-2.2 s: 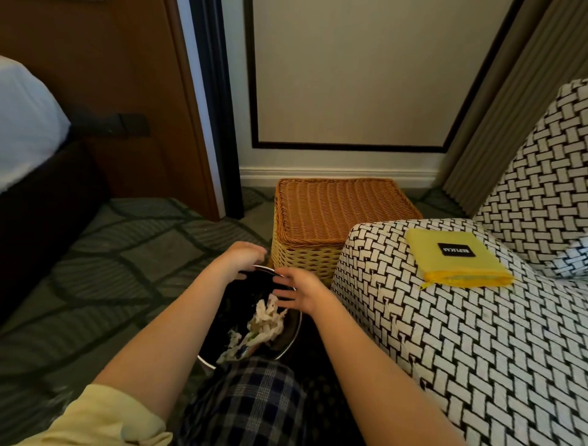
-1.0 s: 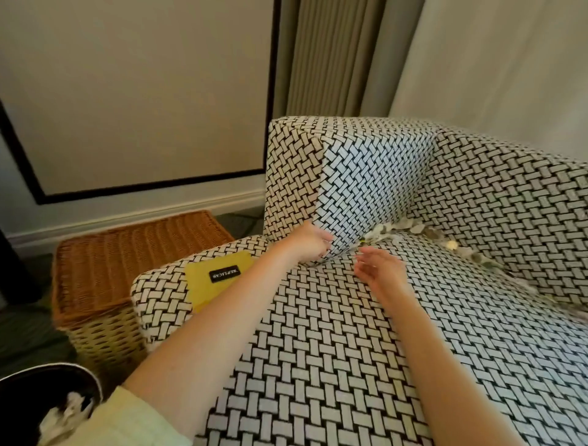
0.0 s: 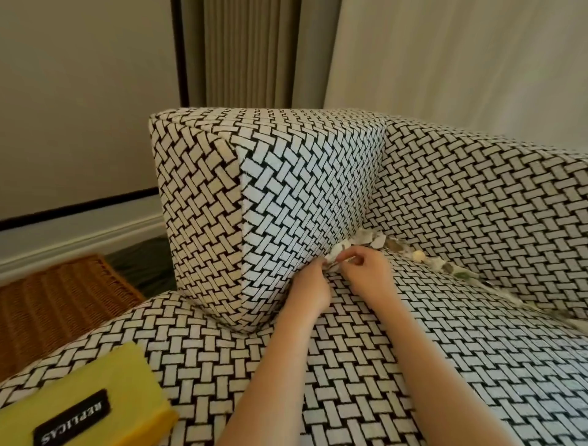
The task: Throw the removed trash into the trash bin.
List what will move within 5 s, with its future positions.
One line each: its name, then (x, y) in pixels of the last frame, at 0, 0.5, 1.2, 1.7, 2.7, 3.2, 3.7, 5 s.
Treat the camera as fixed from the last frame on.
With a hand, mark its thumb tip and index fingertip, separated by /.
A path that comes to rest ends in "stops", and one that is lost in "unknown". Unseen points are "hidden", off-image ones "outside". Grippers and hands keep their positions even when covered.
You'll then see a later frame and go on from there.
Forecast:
handful of coins: hidden hidden (339, 261) (330, 270) (312, 287) (309, 290) (306, 292) (314, 288)
wad of tissues and wrappers: (342, 249) (342, 249) (342, 249) (342, 249) (342, 249) (342, 249) (332, 264) (347, 279)
left hand: (318, 278)/(326, 251) (315, 262)/(325, 256) (336, 281)/(343, 261) (286, 284)/(295, 287) (310, 281)/(322, 265) (301, 294)/(301, 278) (308, 284)/(307, 269) (312, 277)/(322, 267)
right hand: (341, 262)/(334, 258) (330, 257)/(333, 254) (341, 257)/(341, 271) (325, 271)/(318, 267) (316, 257)/(315, 265) (328, 257)/(333, 257) (323, 249)/(323, 264) (338, 264)/(339, 252)

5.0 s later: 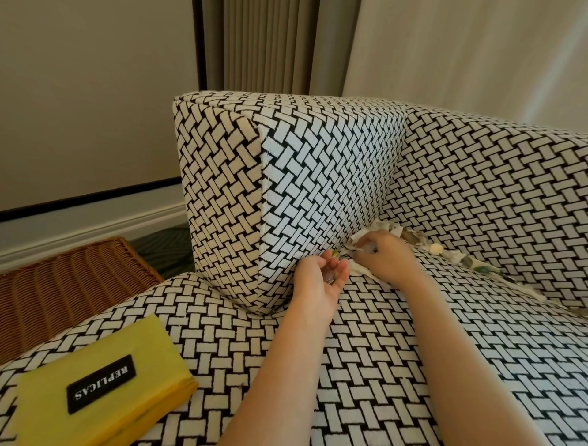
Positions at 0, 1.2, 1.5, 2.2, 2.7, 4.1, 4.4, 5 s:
handful of coins: (329, 274) (341, 264) (341, 265) (342, 261) (344, 260) (348, 260) (347, 255) (328, 288)
wad of tissues and wrappers: (358, 257) (358, 257) (358, 257) (358, 257) (358, 257) (380, 265) (375, 284) (375, 284)
left hand: (327, 264)/(338, 254) (341, 249)/(355, 246) (342, 248)/(354, 246) (345, 247)/(355, 244) (344, 248)/(356, 243) (355, 252)/(360, 243) (346, 237)/(361, 233) (328, 268)/(348, 259)
right hand: (353, 253)/(354, 241) (358, 236)/(366, 237) (357, 237)/(375, 220) (362, 235)/(375, 225) (367, 233)/(364, 231) (373, 235)/(370, 236) (357, 230)/(351, 232) (333, 269)/(315, 261)

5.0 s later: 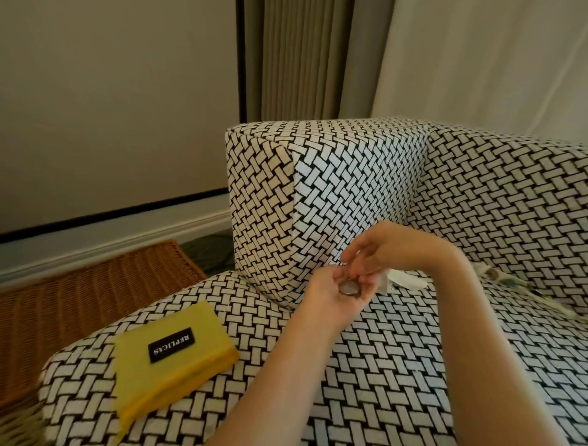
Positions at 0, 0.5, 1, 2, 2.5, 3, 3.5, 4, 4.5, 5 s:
yellow zip pouch: (172, 357) (172, 357) (160, 358) (205, 314) (240, 287) (256, 267) stops
wad of tissues and wrappers: (401, 280) (401, 280) (401, 280) (401, 280) (401, 280) (401, 280) (363, 270) (357, 263) (371, 253) (385, 251)
left hand: (349, 271)/(367, 263) (255, 280)/(274, 255) (177, 302)/(200, 278) (229, 263)/(240, 262) (238, 252)/(255, 258) (305, 263)/(318, 265) (348, 288)/(328, 287) (353, 298)/(358, 288) (351, 295)/(355, 262) (360, 282)/(361, 259)
right hand: (353, 271)/(338, 264) (257, 266)/(245, 256) (188, 328)/(185, 319) (247, 267)/(240, 277) (270, 257)/(261, 257) (330, 259)/(343, 237) (344, 281)/(376, 245) (340, 264)/(354, 275) (367, 260)/(375, 269) (372, 260)/(381, 262)

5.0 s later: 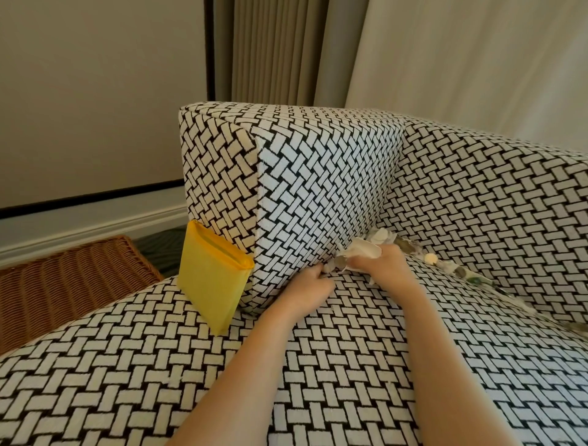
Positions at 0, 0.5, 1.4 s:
wad of tissues and wrappers: (358, 251) (360, 262) (346, 259)
left hand: (331, 283)/(333, 258) (348, 268)/(346, 254) (334, 275)/(343, 240)
right hand: (344, 260)/(353, 261) (341, 266)/(351, 262) (327, 275)/(330, 246)

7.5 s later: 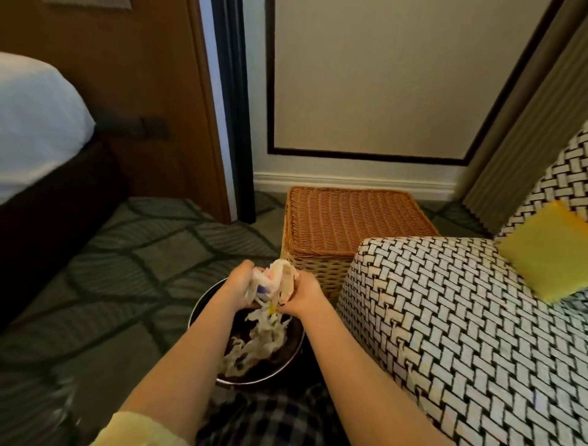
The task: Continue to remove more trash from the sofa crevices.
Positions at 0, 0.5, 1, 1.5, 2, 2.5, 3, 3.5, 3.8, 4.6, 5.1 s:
yellow zip pouch: (547, 251) (547, 251) (547, 251) (547, 251) (547, 251) (547, 251) (550, 273) (553, 275) (532, 248) stops
wad of tissues and wrappers: (273, 283) (270, 318) (270, 318) (270, 318) (270, 318) (270, 318) (270, 318) (270, 318) hidden hidden hidden
left hand: (256, 262)/(267, 271) (264, 276)/(260, 278) (315, 216)/(316, 216) (550, 215)/(567, 212) outside outside outside outside outside outside outside

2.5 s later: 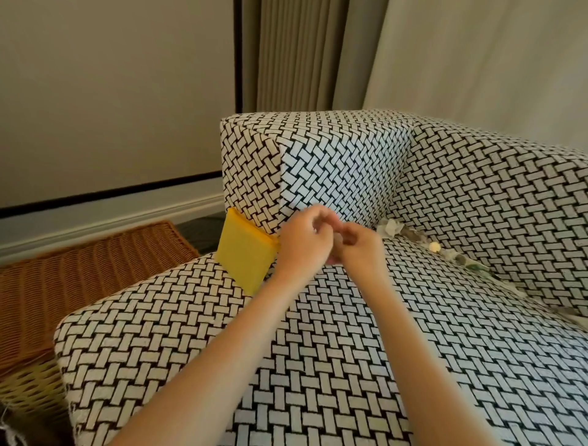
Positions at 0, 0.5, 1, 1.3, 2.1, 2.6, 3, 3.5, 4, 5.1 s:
yellow zip pouch: (246, 250) (256, 265) (258, 265) (242, 249) stops
crumpled white tissue: (390, 228) (390, 228) (390, 228) (390, 228) (390, 222) (388, 222) (404, 220) (419, 247) (413, 247) (427, 241)
left hand: (323, 223)/(340, 221) (249, 231)/(260, 224) (244, 221)/(262, 220) (338, 261)/(354, 259) (388, 232)/(385, 221) (392, 225)/(396, 225) (389, 229)/(390, 219) (389, 224)/(388, 228) (383, 223)/(394, 225) (408, 247)/(415, 245)
right hand: (328, 240)/(321, 231) (266, 224)/(260, 212) (265, 230)/(259, 227) (340, 247)/(335, 247) (396, 230)/(405, 218) (384, 225)/(388, 216) (403, 222)/(406, 206) (413, 228)/(410, 237) (410, 264)/(409, 236) (423, 222)/(426, 225)

